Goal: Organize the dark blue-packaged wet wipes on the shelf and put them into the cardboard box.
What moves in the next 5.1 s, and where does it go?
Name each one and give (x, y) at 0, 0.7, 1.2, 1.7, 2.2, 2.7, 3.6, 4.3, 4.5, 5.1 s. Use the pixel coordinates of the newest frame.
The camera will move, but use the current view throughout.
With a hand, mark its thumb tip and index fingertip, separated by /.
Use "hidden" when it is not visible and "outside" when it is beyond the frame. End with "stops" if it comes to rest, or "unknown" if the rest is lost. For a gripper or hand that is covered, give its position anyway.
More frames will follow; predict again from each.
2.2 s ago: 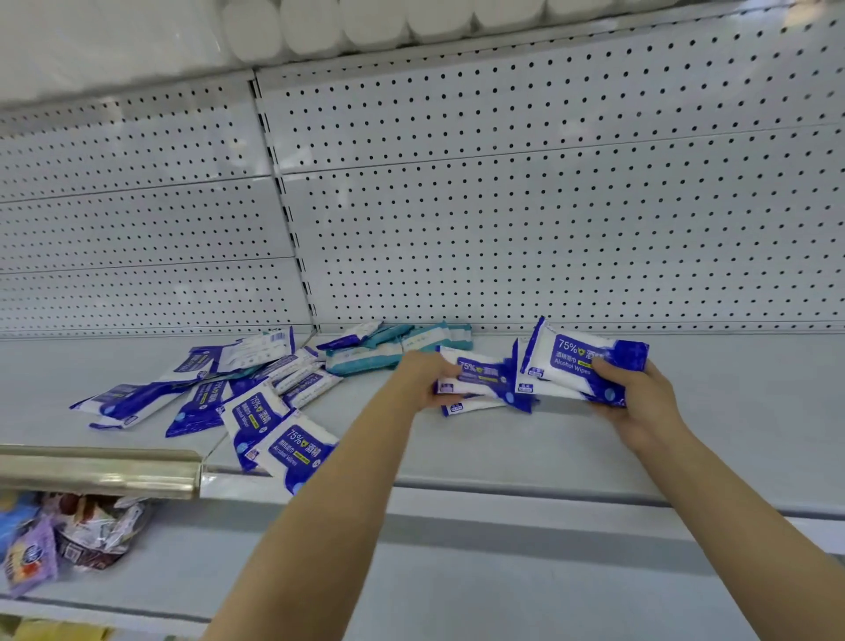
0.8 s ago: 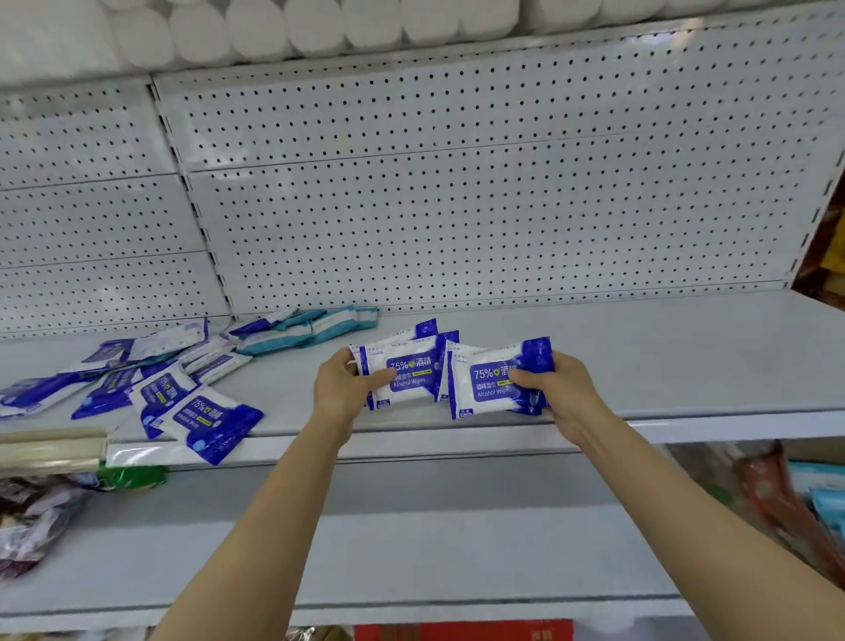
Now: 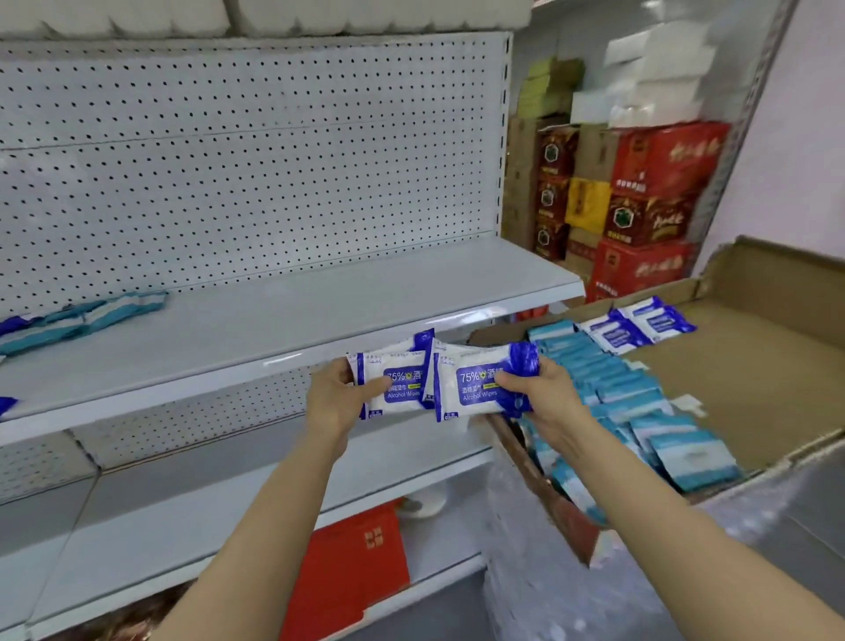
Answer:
dark blue wet wipe packs: (483, 379) (737, 373) (743, 344) (704, 317) (687, 324) (692, 324) (751, 330) hidden hidden hidden
dark blue wet wipe packs: (395, 379) (678, 364) (695, 338) (685, 315) (678, 318) (690, 319) (718, 343) hidden hidden hidden
left hand: (389, 380)/(375, 365) (628, 370)/(609, 360) (646, 351)/(635, 343) (625, 338)/(594, 329) (626, 358)/(611, 329) (643, 360)/(616, 327) (504, 466)/(482, 433) (139, 585)/(116, 555) (42, 569)/(18, 543) outside
right hand: (493, 379)/(500, 363) (733, 372)/(740, 360) (742, 345)/(743, 337) (690, 323)/(688, 313) (672, 356)/(658, 329) (669, 362)/(663, 331) (547, 412)/(527, 391) (182, 502)/(177, 477) (105, 484)/(103, 461) outside

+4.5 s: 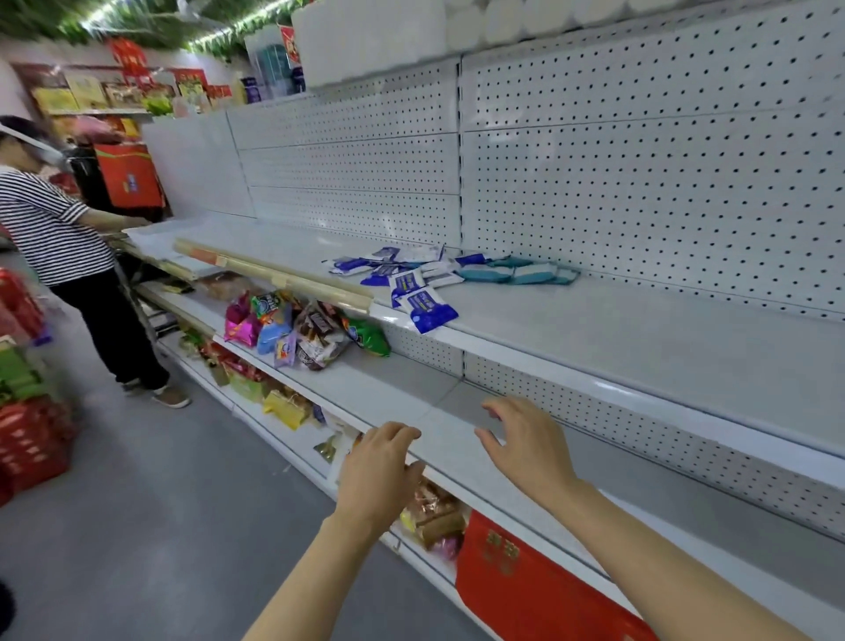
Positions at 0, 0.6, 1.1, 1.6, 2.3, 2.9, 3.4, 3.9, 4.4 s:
dark blue wet wipe packs: (428, 309) (428, 309) (428, 296) (445, 285) (472, 298) (495, 305) (493, 306) (496, 308) (512, 311)
dark blue wet wipe packs: hidden (435, 272) (435, 272) (435, 272) (446, 272) (451, 304) (447, 292) (456, 309) (462, 289)
left hand: (423, 453)/(421, 423) (375, 292)/(372, 294) (413, 282)/(389, 268) (429, 268)/(429, 277) (430, 271)/(425, 274) (443, 286)/(459, 273) (437, 262)/(443, 263) (446, 283)/(450, 278) (442, 267)/(444, 257)
right hand: (477, 425)/(484, 404) (412, 299)/(450, 293) (431, 302)/(444, 293) (454, 284)/(465, 281) (482, 294)/(491, 284) (504, 300)/(514, 290) (503, 301)/(513, 292) (504, 301)/(520, 292) (522, 307)/(541, 301)

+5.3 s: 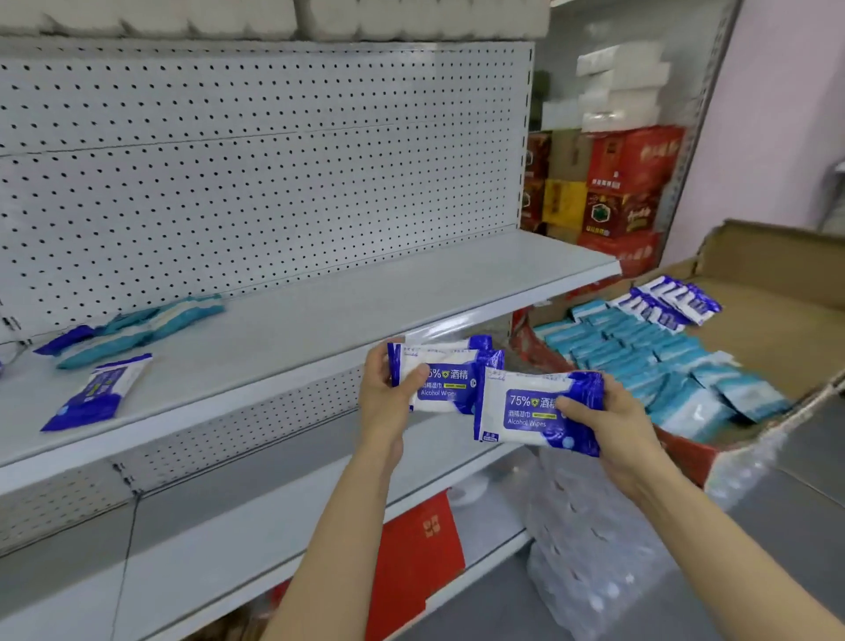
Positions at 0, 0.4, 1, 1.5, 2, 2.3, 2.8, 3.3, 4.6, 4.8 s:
dark blue wet wipe packs: (537, 410) (678, 420) (762, 352) (756, 319) (737, 310) (707, 315) (699, 311) (705, 310) hidden hidden
dark blue wet wipe packs: (444, 377) (595, 365) (670, 318) (681, 312) (703, 314) (702, 319) (683, 311) (691, 313) hidden hidden
left hand: (425, 367)/(405, 342) (571, 359)/(549, 339) (649, 310)/(626, 300) (656, 310)/(639, 306) (673, 313)/(651, 303) (704, 339)/(674, 308) (673, 327)/(662, 301) (687, 333)/(671, 305) (493, 503)/(476, 479) (413, 542)/(392, 522)
right hand: (553, 400)/(561, 378) (698, 410)/(709, 396) (785, 343)/(793, 334) (765, 312)/(772, 305) (746, 303)/(744, 297) (716, 306)/(708, 288) (715, 328)/(690, 303) (707, 326)/(692, 297) (528, 434)/(514, 427) (442, 459)/(431, 451)

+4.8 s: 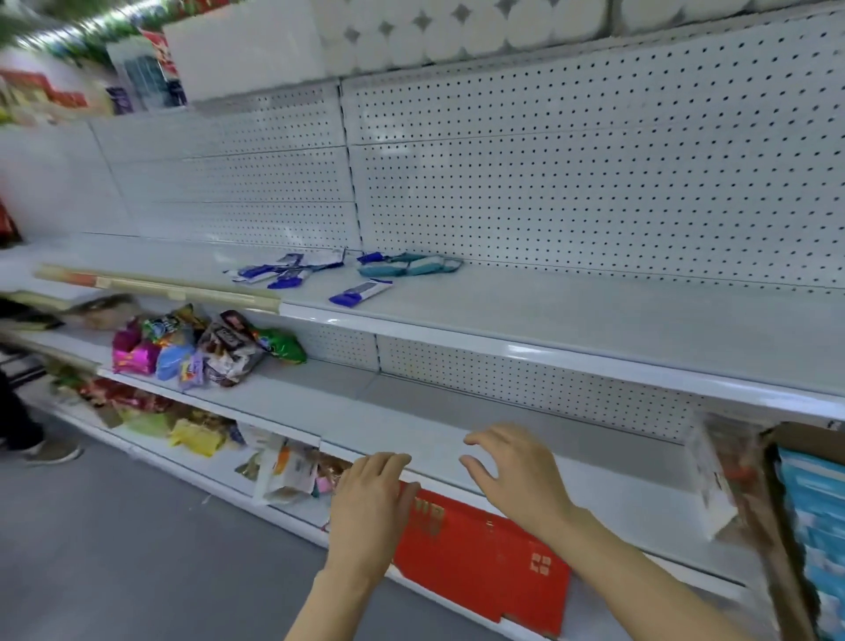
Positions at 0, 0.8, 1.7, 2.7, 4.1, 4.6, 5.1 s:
dark blue wet wipe pack: (360, 292) (360, 292) (353, 288) (342, 265) (359, 278) (360, 278) (370, 278)
dark blue wet wipe pack: (289, 279) (289, 279) (305, 284) (350, 282) (357, 285) (358, 286) (369, 288)
dark blue wet wipe pack: hidden (288, 260) (288, 260) (288, 260) (291, 262) (308, 251) (328, 278)
left hand: (413, 497)/(407, 469) (305, 321)/(303, 314) (304, 285)/(285, 278) (350, 277)/(350, 280) (294, 265)/(283, 263) (304, 247)/(306, 247) (327, 267)/(331, 270)
right hand: (465, 458)/(468, 448) (354, 322)/(351, 317) (351, 292)/(367, 280) (345, 262)/(351, 258) (356, 277)/(376, 269) (356, 275)/(376, 272) (368, 278)/(384, 274)

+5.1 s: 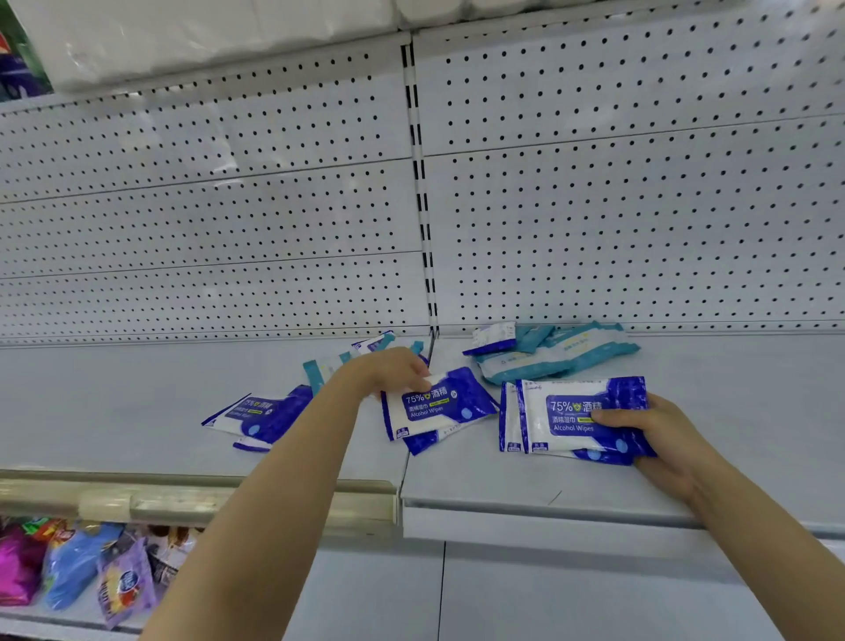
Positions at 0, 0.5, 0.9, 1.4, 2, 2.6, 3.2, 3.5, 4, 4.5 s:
dark blue wet wipe pack: (581, 415) (609, 415) (600, 418) (606, 440) (637, 438) outside hidden hidden hidden hidden
dark blue wet wipe pack: (562, 427) (589, 425) (585, 426) hidden hidden hidden hidden hidden hidden hidden
dark blue wet wipe pack: (436, 403) (441, 399) (470, 420) (466, 420) (493, 427) outside hidden hidden hidden hidden
dark blue wet wipe pack with white back: (436, 434) (436, 434) (476, 455) (479, 450) hidden hidden hidden hidden hidden hidden
left hand: (431, 384)/(425, 382) (443, 372)/(454, 373) (469, 412)/(474, 376) (461, 404)/(448, 379) (471, 423)/(450, 383) outside unknown
right hand: (590, 419)/(587, 395) (613, 417)/(613, 395) (610, 418)/(612, 398) (613, 444)/(618, 406) (646, 449)/(669, 416) outside unknown

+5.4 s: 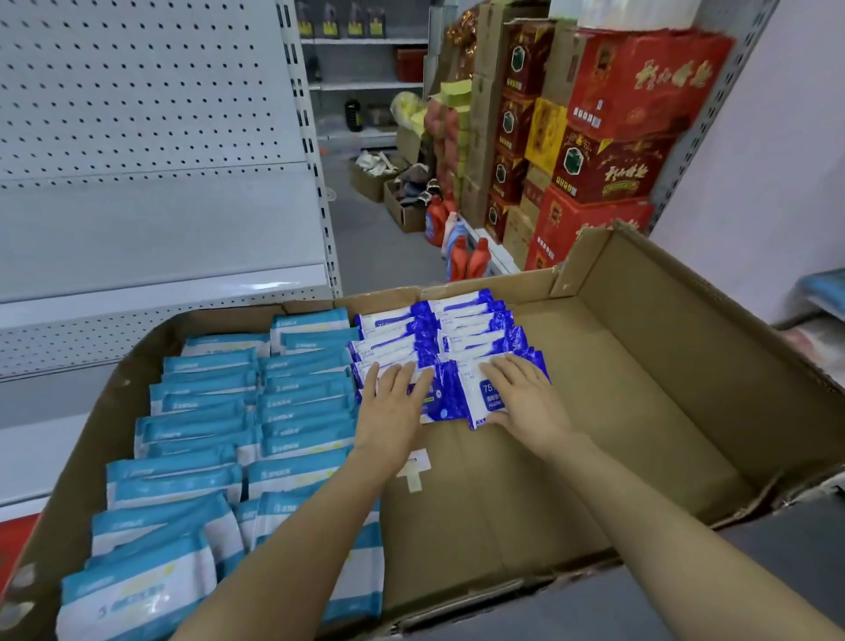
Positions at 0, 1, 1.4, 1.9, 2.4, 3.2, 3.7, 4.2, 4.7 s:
dark blue wet wipe pack: (425, 393) (422, 414) (422, 414) hidden hidden hidden hidden hidden hidden
left hand: (419, 414)/(428, 362) (197, 489)/(189, 435) outside outside outside outside outside outside outside
right hand: (483, 414)/(483, 361) (255, 449)/(269, 407) outside outside outside outside outside outside outside

